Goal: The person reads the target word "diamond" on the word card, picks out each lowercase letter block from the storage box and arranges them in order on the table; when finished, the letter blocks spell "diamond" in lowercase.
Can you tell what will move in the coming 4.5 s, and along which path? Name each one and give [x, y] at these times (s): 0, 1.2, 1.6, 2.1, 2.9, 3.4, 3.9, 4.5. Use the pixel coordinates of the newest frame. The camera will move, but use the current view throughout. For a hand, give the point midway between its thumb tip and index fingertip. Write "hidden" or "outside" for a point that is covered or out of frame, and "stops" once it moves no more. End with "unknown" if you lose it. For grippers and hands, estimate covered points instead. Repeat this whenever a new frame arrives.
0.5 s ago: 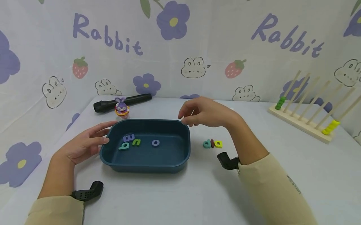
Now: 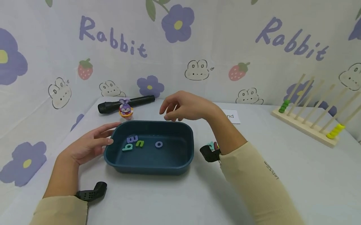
right hand: [168, 117] [145, 130] [141, 136] [138, 139] [139, 142] [139, 143] [137, 137] [142, 131]

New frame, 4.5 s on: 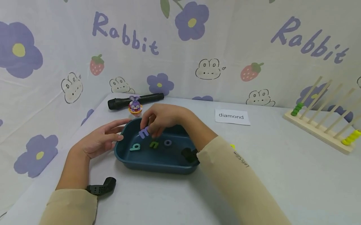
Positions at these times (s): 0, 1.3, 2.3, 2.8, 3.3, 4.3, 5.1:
purple letter m block: [144, 133] [181, 119] [221, 126] [240, 129] [245, 134] [242, 146] [242, 148]
right hand: [152, 129] [187, 119] [223, 128] [241, 131] [245, 135] [242, 145] [241, 145]

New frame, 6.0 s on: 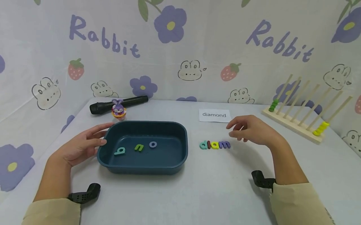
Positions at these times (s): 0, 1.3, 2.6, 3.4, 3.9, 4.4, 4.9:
blue-purple letter o block: [153, 144] [153, 144] [153, 144] [151, 147] [149, 146] [149, 139] [151, 128]
right hand: [227, 131] [182, 118] [150, 129] [156, 145] [155, 144] [155, 137] [155, 128]

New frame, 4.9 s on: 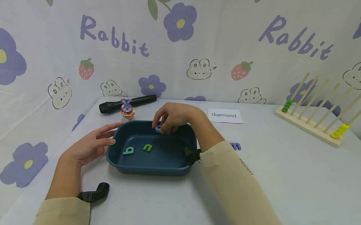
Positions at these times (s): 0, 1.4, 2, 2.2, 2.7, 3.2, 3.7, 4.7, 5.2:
blue-purple letter o block: [159, 128] [195, 114] [212, 121] [217, 123] [235, 130] [243, 135] [247, 139] [244, 146] [245, 146]
right hand: [163, 128] [195, 116] [211, 123] [216, 126] [230, 131] [238, 135] [243, 139] [243, 145] [242, 145]

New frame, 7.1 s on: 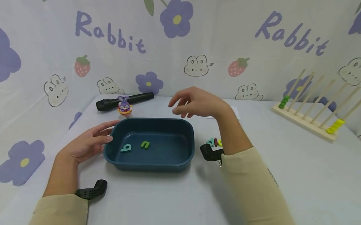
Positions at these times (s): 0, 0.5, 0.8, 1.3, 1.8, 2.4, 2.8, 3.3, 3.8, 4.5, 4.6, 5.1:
green letter n block: [145, 144] [145, 144] [145, 144] [145, 144] [147, 147] [148, 145] [141, 135] [139, 125] [144, 120] [158, 124] [161, 124] [176, 122]
right hand: [176, 110] [154, 117] [152, 125] [151, 138] [155, 144] [155, 142] [147, 133] [144, 123] [150, 120] [164, 124] [166, 124] [179, 120]

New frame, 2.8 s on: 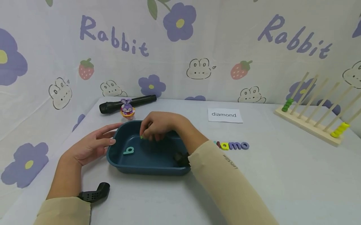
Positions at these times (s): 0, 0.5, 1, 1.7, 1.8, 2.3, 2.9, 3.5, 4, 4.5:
green letter n block: [143, 137] [142, 127] [147, 123] [161, 127] [164, 127] [179, 124] [192, 123] [206, 124] [211, 124] [219, 121]
right hand: [150, 135] [147, 126] [153, 122] [167, 126] [168, 126] [182, 122] [195, 122] [208, 123] [212, 124] [219, 121]

